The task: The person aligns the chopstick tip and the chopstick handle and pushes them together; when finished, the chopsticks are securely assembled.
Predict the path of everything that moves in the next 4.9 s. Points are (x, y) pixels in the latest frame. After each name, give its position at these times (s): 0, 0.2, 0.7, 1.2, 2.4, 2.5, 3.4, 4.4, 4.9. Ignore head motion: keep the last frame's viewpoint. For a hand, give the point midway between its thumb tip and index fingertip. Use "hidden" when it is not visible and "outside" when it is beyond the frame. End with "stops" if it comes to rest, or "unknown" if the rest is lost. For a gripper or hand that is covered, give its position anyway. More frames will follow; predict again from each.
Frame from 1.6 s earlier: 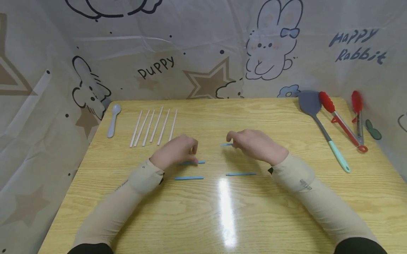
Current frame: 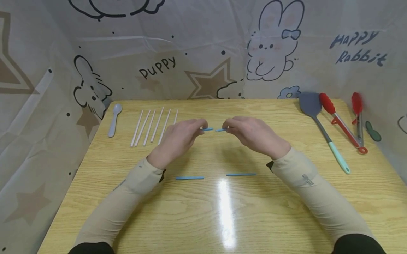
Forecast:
blue chopstick handle: (200, 131) (200, 130) (202, 130) (204, 130) (204, 128) (204, 127) (201, 129) (191, 128) (180, 136)
blue chopstick tip: (228, 130) (226, 129) (226, 128) (228, 128) (225, 126) (225, 126) (222, 123) (203, 115) (187, 117)
left hand: (205, 131) (205, 131) (205, 131) (205, 131) (202, 127) (200, 126) (206, 129) (194, 127) (184, 126)
right hand: (225, 132) (224, 132) (225, 130) (227, 129) (226, 125) (225, 124) (223, 123) (222, 143) (232, 167)

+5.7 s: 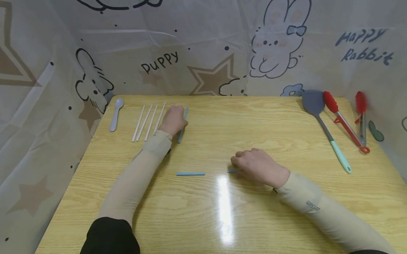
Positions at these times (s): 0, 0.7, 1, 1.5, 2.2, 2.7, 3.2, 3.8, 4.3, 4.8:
blue chopstick handle: (191, 174) (191, 174) (191, 174) (191, 174) (191, 174) (190, 170) (197, 148) (203, 135) stops
blue chopstick tip: (242, 171) (242, 172) (241, 171) (240, 166) (244, 154) (245, 147) (245, 136) (233, 134) stops
left hand: (185, 120) (184, 120) (184, 120) (193, 145) (193, 176) (192, 169) (198, 149) (205, 138) stops
right hand: (237, 172) (239, 170) (239, 168) (240, 164) (240, 154) (241, 150) (240, 139) (230, 137) (228, 136) (233, 137)

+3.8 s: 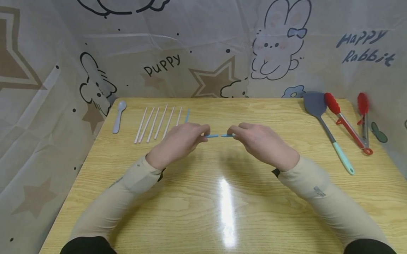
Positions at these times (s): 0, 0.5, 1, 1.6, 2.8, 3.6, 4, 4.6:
blue chopstick handle: (205, 137) (206, 137) (208, 138) (209, 133) (208, 139) (196, 133) (194, 132) (192, 136)
blue chopstick tip: (234, 135) (232, 136) (232, 136) (232, 133) (230, 134) (211, 113) (200, 113) (196, 117)
left hand: (207, 139) (208, 139) (208, 141) (209, 136) (213, 139) (204, 125) (192, 122) (192, 124)
right hand: (231, 138) (230, 138) (234, 139) (236, 133) (232, 136) (232, 129) (232, 132) (231, 135)

